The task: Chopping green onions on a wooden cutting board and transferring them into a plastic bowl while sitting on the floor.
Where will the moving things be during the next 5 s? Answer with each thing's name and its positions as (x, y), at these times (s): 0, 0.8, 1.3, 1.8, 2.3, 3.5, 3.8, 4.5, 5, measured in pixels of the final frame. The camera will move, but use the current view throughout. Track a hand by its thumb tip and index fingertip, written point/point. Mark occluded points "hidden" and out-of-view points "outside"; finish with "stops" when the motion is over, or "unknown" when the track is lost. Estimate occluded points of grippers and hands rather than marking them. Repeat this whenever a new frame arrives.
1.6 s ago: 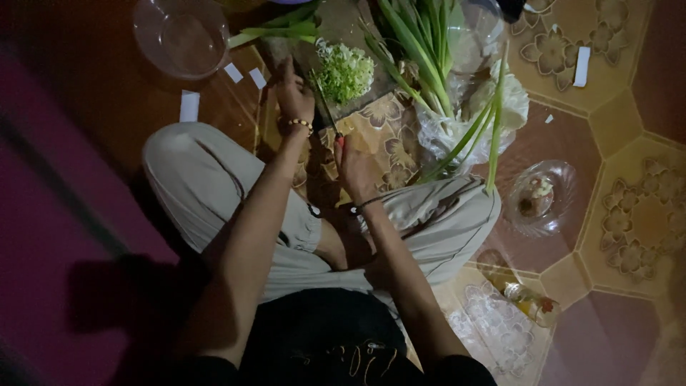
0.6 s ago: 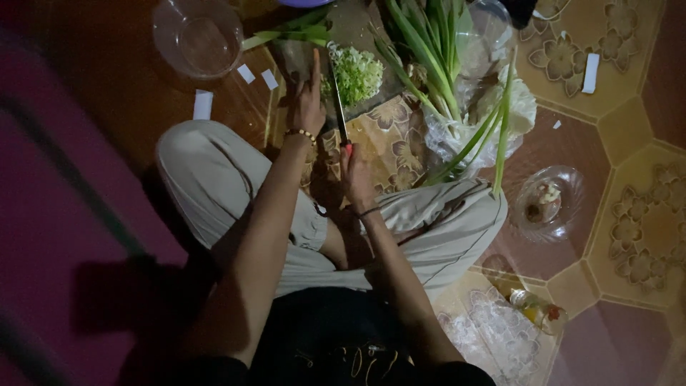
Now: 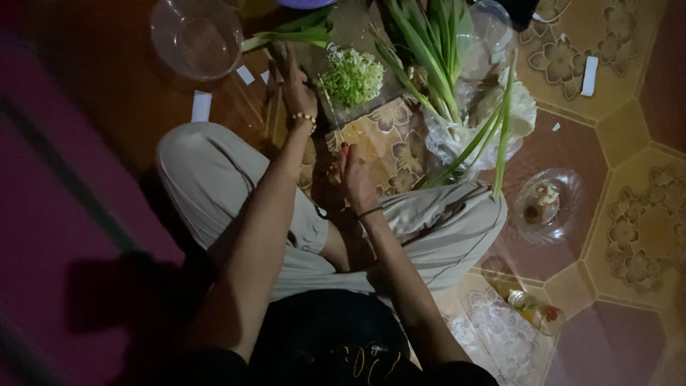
red-handled kitchen knife: (337, 131) (326, 120) (328, 125) (327, 127) (327, 126) (326, 124) (330, 121) (328, 122) (338, 115)
left hand: (300, 90)/(292, 47) (307, 83)/(294, 64) (303, 82)/(306, 82) (300, 88)/(289, 57) (305, 84)/(304, 83) (304, 81)/(303, 81) (302, 88)/(299, 75) (306, 78)/(303, 77) (308, 86)/(303, 80)
right hand: (342, 155)/(349, 156) (335, 147)/(340, 146) (332, 160)/(344, 145) (337, 150)/(344, 147) (332, 154)/(342, 151) (331, 149)/(339, 147) (335, 142)/(343, 134) (332, 146)/(340, 149) (343, 147)/(349, 139)

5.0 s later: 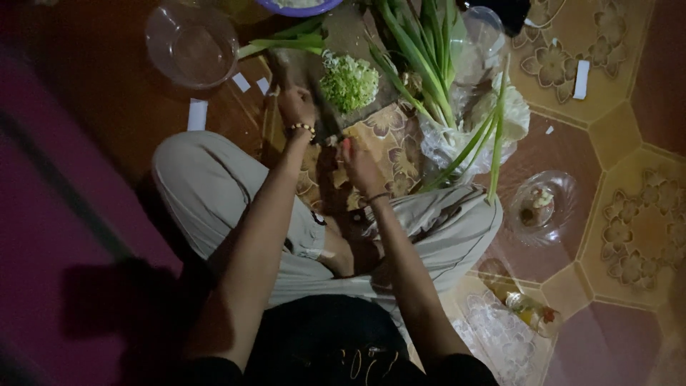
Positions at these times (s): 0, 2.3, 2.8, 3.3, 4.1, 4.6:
red-handled kitchen knife: (334, 122) (391, 132) (379, 138) (366, 128) (373, 123) (376, 125)
left hand: (305, 93)/(300, 89) (339, 91)/(334, 56) (340, 101)/(320, 69) (338, 100)/(329, 57) (320, 102)/(317, 63) (333, 81)/(340, 53)
right hand: (340, 154)/(345, 146) (395, 154)/(390, 152) (380, 161)/(386, 154) (364, 150)/(370, 141) (377, 142)/(382, 131) (377, 146)/(381, 135)

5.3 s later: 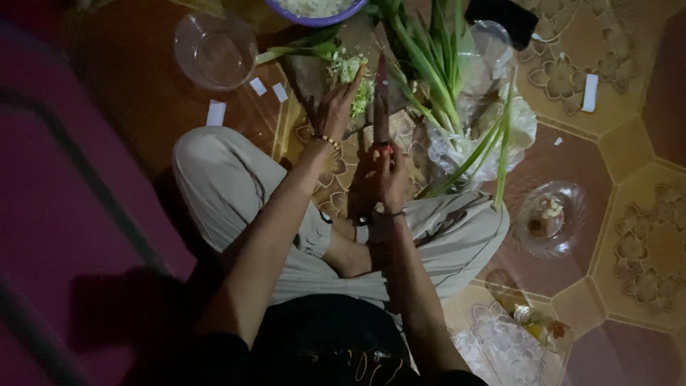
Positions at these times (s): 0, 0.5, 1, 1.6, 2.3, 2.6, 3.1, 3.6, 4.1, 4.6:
red-handled kitchen knife: (382, 130) (381, 138) (382, 133) (372, 135) (372, 125) (377, 125) (362, 138) (368, 126) (385, 131) (417, 129)
clear plastic bowl: (215, 50) (214, 55) (250, 94) (281, 110) (299, 103) (302, 100) (333, 100) (342, 92) (337, 86) (336, 72)
left hand: (342, 83)/(360, 63) (241, 83)/(218, 72) (283, 99)/(280, 113) (247, 73)/(238, 108) (276, 87)/(272, 83) (288, 82)/(281, 77) (301, 83)/(294, 88) (312, 78)/(301, 87) (304, 71)/(309, 62) (295, 64)/(302, 50)
right hand: (385, 153)/(389, 142) (384, 161)/(385, 148) (384, 155)/(388, 142) (374, 157)/(379, 143) (379, 149)/(379, 135) (384, 150)/(386, 134) (372, 157)/(375, 140) (378, 160)/(382, 132) (398, 166)/(389, 143) (424, 166)/(429, 144)

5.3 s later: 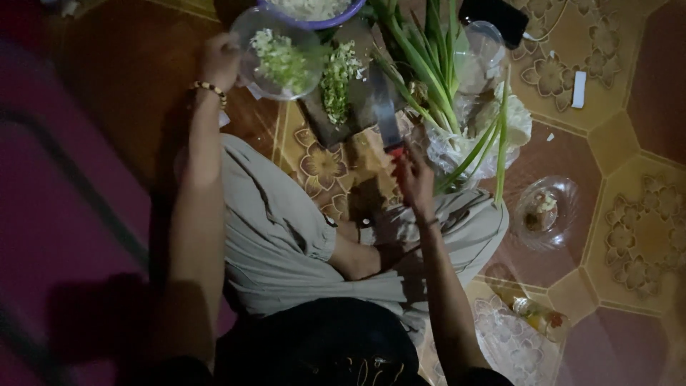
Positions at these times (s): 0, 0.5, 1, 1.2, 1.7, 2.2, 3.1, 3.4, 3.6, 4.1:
red-handled kitchen knife: (390, 135) (371, 149) (345, 149) (352, 141) (379, 139) (349, 148) (343, 133) (343, 137) (338, 134) (376, 141)
clear plastic bowl: (277, 54) (266, 97) (246, 63) (250, 62) (262, 73) (269, 77) (283, 92) (300, 99) (306, 98) (281, 65)
pile of chopped green onions: (341, 80) (341, 80) (341, 80) (341, 80) (341, 80) (341, 80) (336, 72) (336, 76) (335, 71) (336, 67)
left hand: (237, 54)/(241, 38) (238, 79)/(256, 65) (212, 57)/(212, 62) (215, 54)/(216, 62) (230, 63)/(229, 62) (238, 67)/(245, 70) (255, 79)/(252, 80) (275, 82)/(271, 94) (273, 82)/(276, 90) (246, 53)/(256, 45)
right hand: (401, 160)/(403, 140) (373, 174)/(378, 167) (360, 177)/(361, 157) (385, 172)/(381, 150) (385, 165)/(389, 153) (351, 172)/(351, 166) (347, 160)/(347, 152) (349, 164)/(350, 155) (348, 169)/(352, 150) (396, 177)/(388, 152)

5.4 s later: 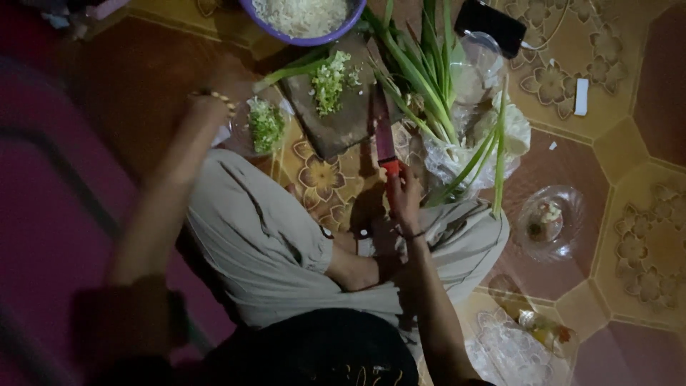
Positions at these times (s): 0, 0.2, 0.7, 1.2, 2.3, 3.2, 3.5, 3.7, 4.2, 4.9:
red-handled kitchen knife: (386, 148) (383, 142) (375, 119) (375, 125) (355, 149) (346, 157) (337, 149) (346, 146) (345, 145) (326, 150)
pile of chopped green onions: (331, 83) (331, 83) (331, 83) (331, 83) (325, 91) (336, 90) stops
small bunch of cut green onion leaves: (295, 68) (302, 65) (303, 63) (302, 63) (307, 66) (313, 71) (314, 73) (311, 71) (310, 73) (292, 63)
left hand: (243, 89)/(241, 81) (277, 83)/(279, 78) (287, 63)/(286, 63) (289, 66)/(292, 57) (304, 64)/(305, 62) (298, 77)/(311, 57) (302, 80)/(315, 60) (295, 80)/(309, 52) (296, 77)/(311, 56) (280, 70)/(290, 50)
right hand: (393, 174)/(395, 161) (391, 167)/(395, 155) (389, 145)/(392, 131) (393, 152)/(390, 132) (365, 182)/(368, 160) (354, 189)/(358, 168) (348, 179)/(351, 155) (354, 178)/(358, 157) (348, 170)/(353, 152) (336, 175)/(343, 154)

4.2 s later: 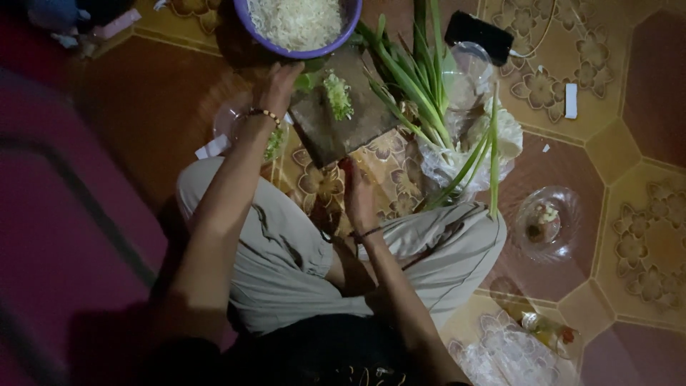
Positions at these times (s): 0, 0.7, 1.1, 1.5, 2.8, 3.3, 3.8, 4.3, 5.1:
red-handled kitchen knife: (339, 149) (321, 155) (340, 146) (333, 136) (387, 130) (353, 152) (339, 140) (356, 149) (346, 152)
pile of chopped green onions: (338, 95) (333, 96) (339, 92) (341, 96) (338, 107) (335, 108) (331, 102) (352, 109) (330, 105)
small bunch of cut green onion leaves: (301, 79) (283, 70) (288, 77) (292, 86) (284, 96) stops
left hand: (288, 83)/(302, 62) (272, 76)/(281, 57) (282, 87)/(288, 71) (290, 99)/(299, 76) (315, 111)/(324, 92) (321, 116)/(321, 97) (326, 113)/(329, 95) (328, 112)/(338, 85) (208, 56)/(178, 29)
right hand: (343, 174)/(348, 156) (332, 180)/(337, 158) (344, 177)/(351, 154) (335, 161)/(342, 142) (399, 162)/(403, 139) (364, 177)/(364, 163) (349, 166)/(350, 151) (366, 176)/(366, 161) (361, 184)/(358, 165)

